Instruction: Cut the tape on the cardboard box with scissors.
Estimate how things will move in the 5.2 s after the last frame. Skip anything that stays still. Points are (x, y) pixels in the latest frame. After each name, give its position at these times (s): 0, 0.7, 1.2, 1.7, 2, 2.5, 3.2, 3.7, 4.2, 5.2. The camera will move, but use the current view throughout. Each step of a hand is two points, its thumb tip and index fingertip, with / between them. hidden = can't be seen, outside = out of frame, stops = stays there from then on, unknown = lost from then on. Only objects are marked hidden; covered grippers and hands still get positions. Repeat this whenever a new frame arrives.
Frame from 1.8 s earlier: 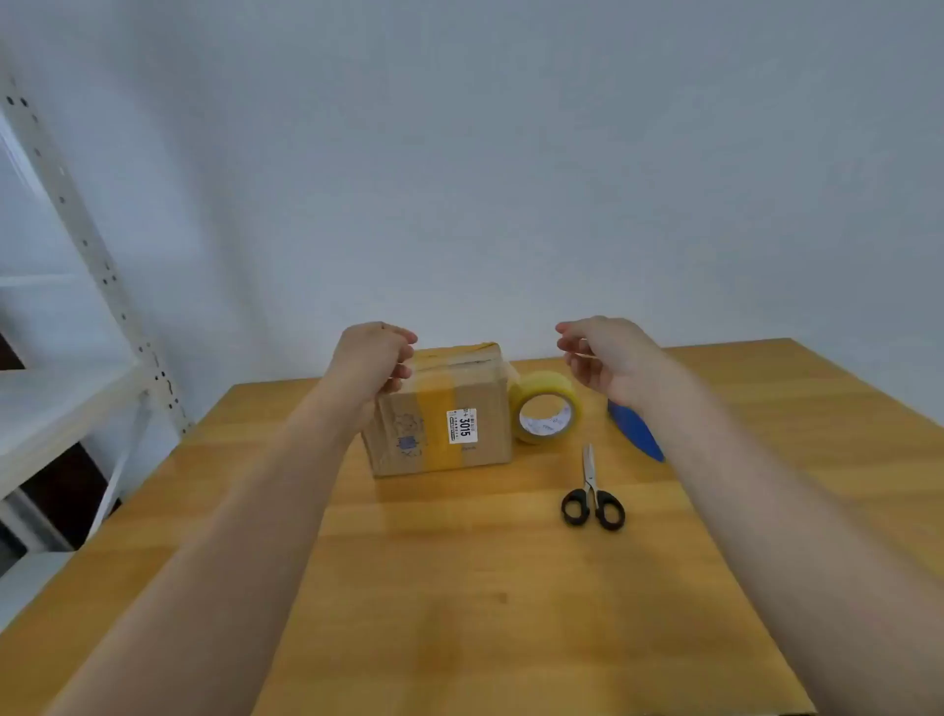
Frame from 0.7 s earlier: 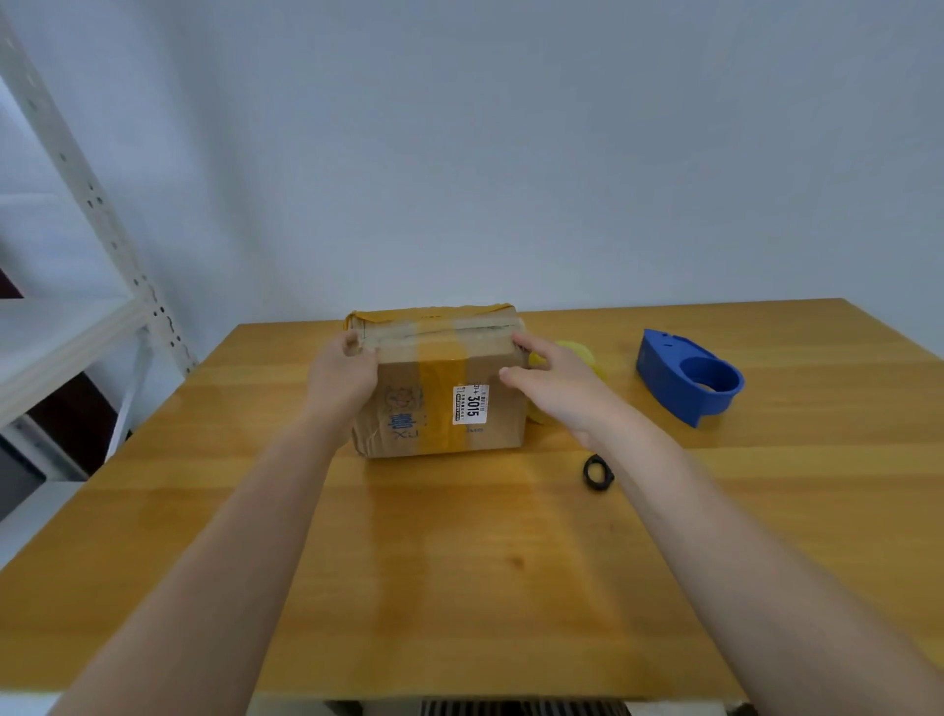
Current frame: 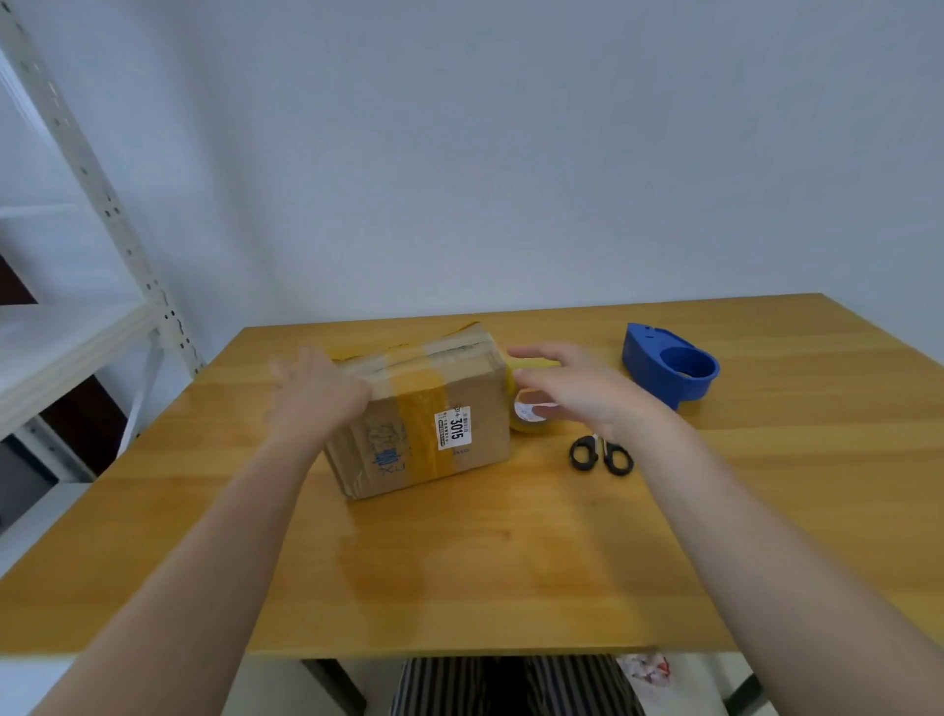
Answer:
black-handled scissors: (600, 441) (604, 434) (609, 426) (599, 369) (592, 390) (582, 427) (545, 400) stops
left hand: (350, 393)/(319, 366) (484, 316)/(489, 331) (461, 333)/(481, 320) (479, 327)/(483, 319) (480, 328)/(484, 320) (492, 324)/(488, 316) stops
right hand: (512, 373)/(502, 351) (585, 432)/(615, 440) (603, 436)/(628, 438) (585, 370)/(570, 397) (585, 372)/(575, 408) (570, 412)/(571, 467) (546, 375)/(525, 438) (539, 370)/(522, 430) (539, 371)/(527, 427) (541, 375)/(536, 424)

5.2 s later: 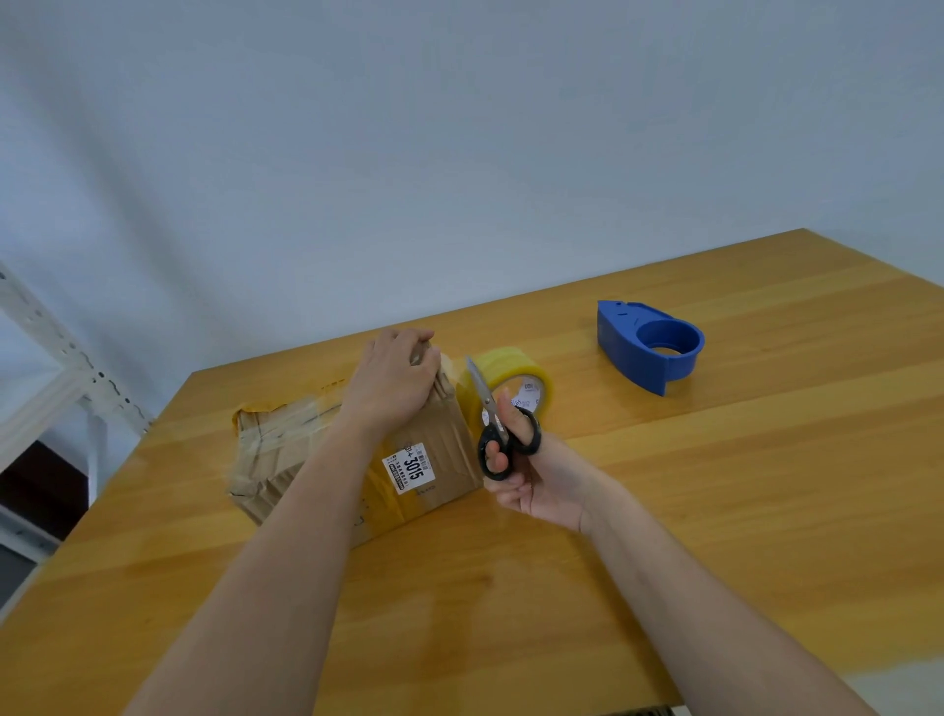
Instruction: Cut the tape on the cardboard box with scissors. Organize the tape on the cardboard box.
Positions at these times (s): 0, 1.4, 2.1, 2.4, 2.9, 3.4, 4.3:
taped cardboard box: (356, 455) (338, 455) (338, 455) (338, 455) (338, 455) (338, 455) (331, 416)
yellowish roll of tape: (507, 390) (527, 373) (521, 383) (521, 383) (520, 385) (514, 396) (510, 396)
black-handled scissors: (496, 419) (565, 381) (599, 333) (613, 414) (618, 435) (643, 432) (643, 432)
left hand: (432, 343)/(431, 326) (532, 382)/(508, 343) (538, 397)/(482, 360) (525, 395)/(499, 390) (530, 384)/(498, 382) (512, 368)/(496, 321) (359, 435)/(360, 369)
right hand: (489, 395)/(495, 451) (586, 346)/(529, 406) (583, 312)/(574, 376) (619, 429)/(645, 441) (624, 468)/(654, 431) (543, 415)/(560, 404) (524, 415)/(528, 419)

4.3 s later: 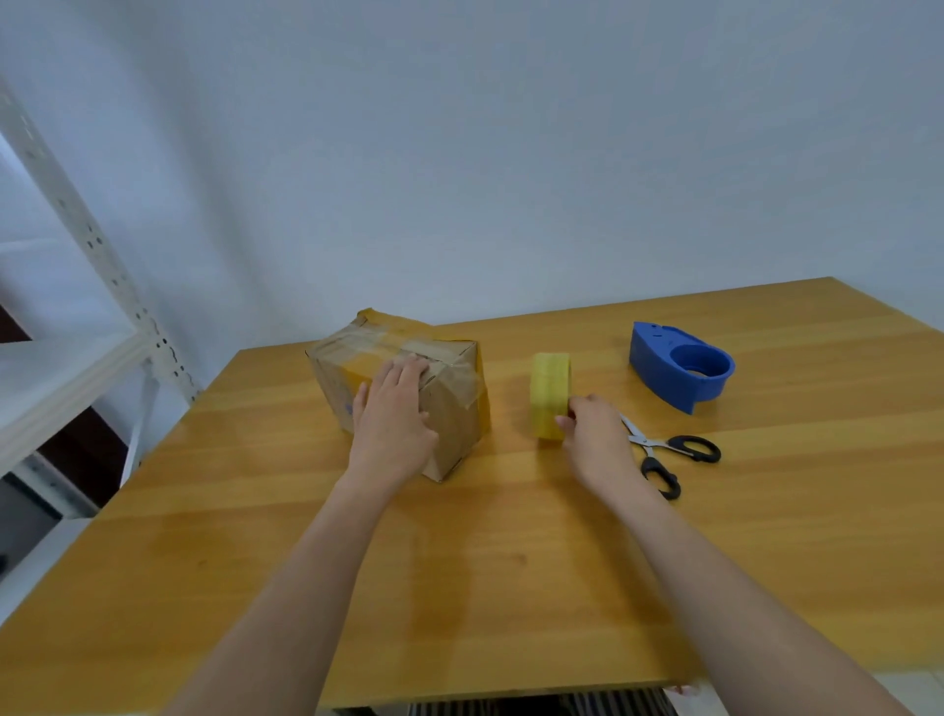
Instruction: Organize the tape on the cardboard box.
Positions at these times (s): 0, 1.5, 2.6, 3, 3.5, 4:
left hand: (418, 413)/(424, 354) (362, 420)/(401, 366) (405, 377)/(402, 362) (395, 379)/(405, 364) (373, 390)/(402, 368) (369, 391)/(403, 369)
right hand: (564, 414)/(567, 418) (424, 371)/(403, 358) (407, 376)/(402, 362) (417, 376)/(404, 367) (388, 384)/(404, 374) (380, 414)/(412, 371)

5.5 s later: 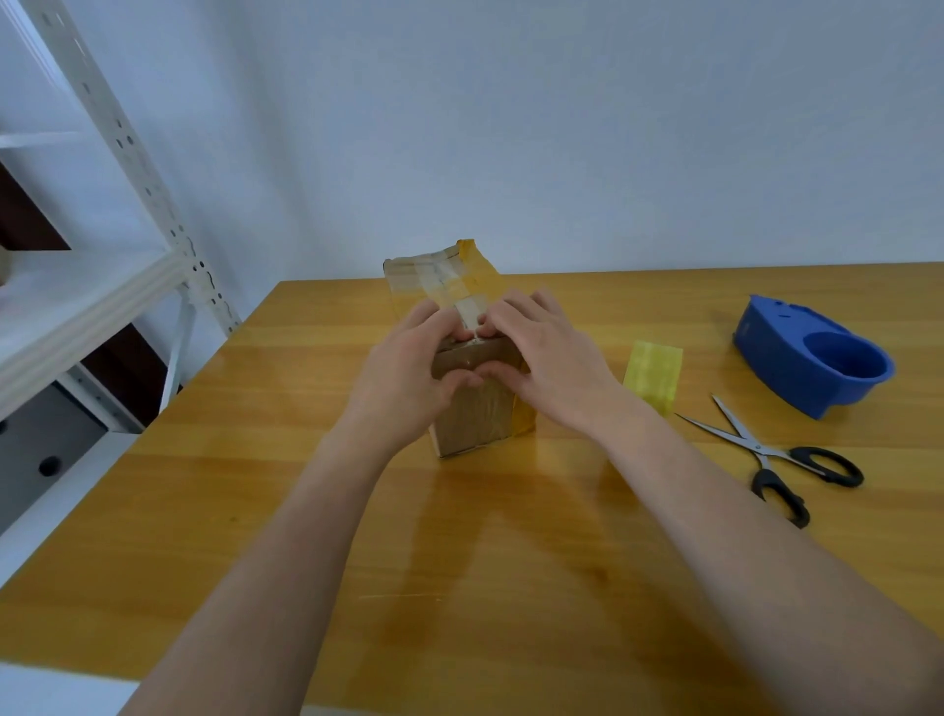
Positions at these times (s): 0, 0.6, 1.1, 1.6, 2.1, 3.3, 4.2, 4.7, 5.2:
taped cardboard box: (463, 350) (464, 352) (466, 345) (466, 350) (467, 350) (416, 352) (436, 329) (458, 313) (492, 270)
left hand: (483, 369)/(461, 346) (475, 392)/(463, 345) (470, 347)/(463, 306) (469, 410)/(466, 316) (444, 382)/(462, 313) (483, 381)/(455, 284) (344, 261)/(288, 268) (393, 266)/(377, 283) (439, 245)/(419, 255)
right hand: (475, 365)/(485, 335) (484, 382)/(485, 338) (485, 341)/(478, 312) (479, 385)/(479, 318) (490, 363)/(482, 296) (537, 287)/(549, 290) (490, 272)/(514, 294) (501, 261)/(533, 291) (546, 208)/(570, 249)

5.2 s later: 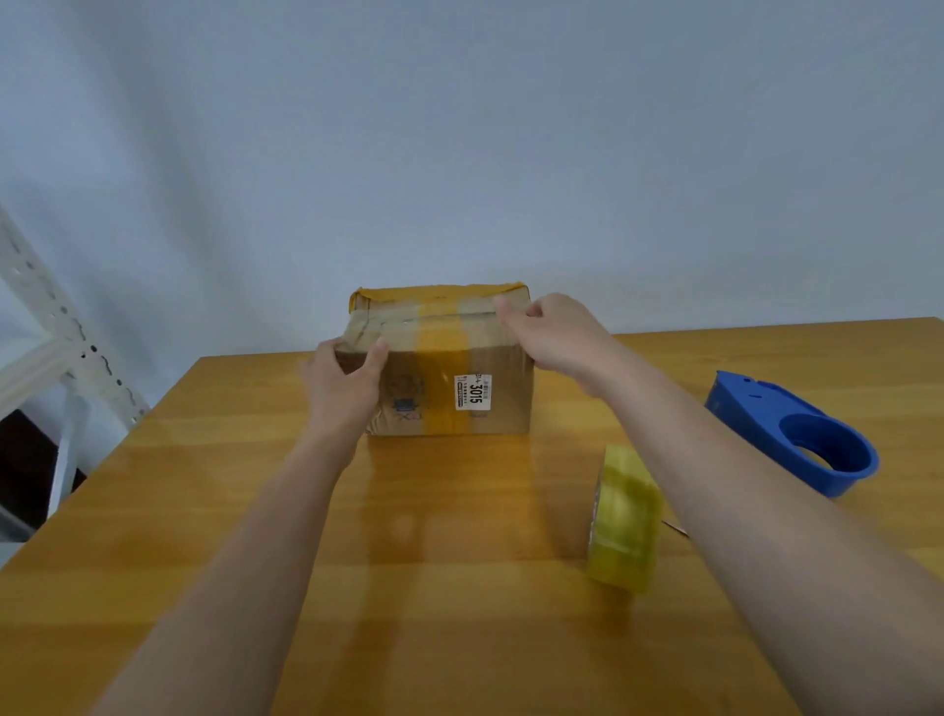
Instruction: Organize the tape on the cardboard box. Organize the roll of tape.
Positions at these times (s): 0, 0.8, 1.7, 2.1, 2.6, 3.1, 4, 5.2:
yellowish roll of tape: (625, 514) (625, 514) (631, 512) (619, 523) (569, 603) (576, 616) (586, 641) (580, 640)
left hand: (378, 333)/(356, 340) (478, 408)/(471, 399) (618, 565)/(632, 485) (611, 574)/(617, 494) (583, 616)/(558, 548) (593, 624)/(576, 545) (575, 584)/(579, 564) (587, 611)/(570, 588)
right hand: (497, 295)/(526, 341) (631, 348)/(635, 343) (640, 570)/(637, 545) (632, 566)/(636, 562) (575, 574)/(584, 586) (582, 570)/(585, 575) (591, 539)/(595, 554) (578, 572)/(579, 589)

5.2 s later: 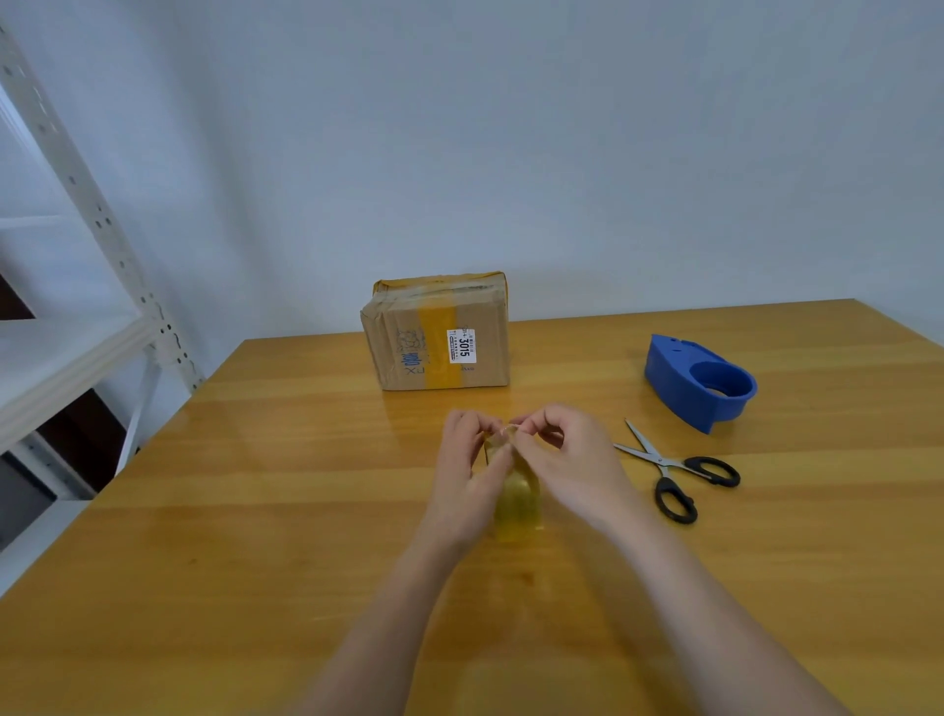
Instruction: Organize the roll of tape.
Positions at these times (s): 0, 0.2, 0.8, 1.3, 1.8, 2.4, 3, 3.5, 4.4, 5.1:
yellowish roll of tape: (513, 475) (515, 481) (512, 481) (509, 483) (515, 497) (515, 499) stops
left hand: (512, 446)/(508, 445) (519, 448)/(512, 442) (524, 461)/(514, 446) (521, 463)/(514, 449) (502, 427)/(517, 439) (498, 434)/(507, 428) (497, 443)/(511, 439) (485, 434)/(514, 443) (504, 449)/(493, 431) (487, 432)/(506, 435)
right hand: (513, 435)/(513, 445) (513, 436)/(511, 455) (511, 422)/(522, 432) (508, 403)/(519, 412) (509, 420)/(509, 433) (523, 433)/(506, 423) (527, 449)/(515, 449) (522, 442)/(512, 446) (501, 436)/(504, 442) (523, 430)/(505, 437)

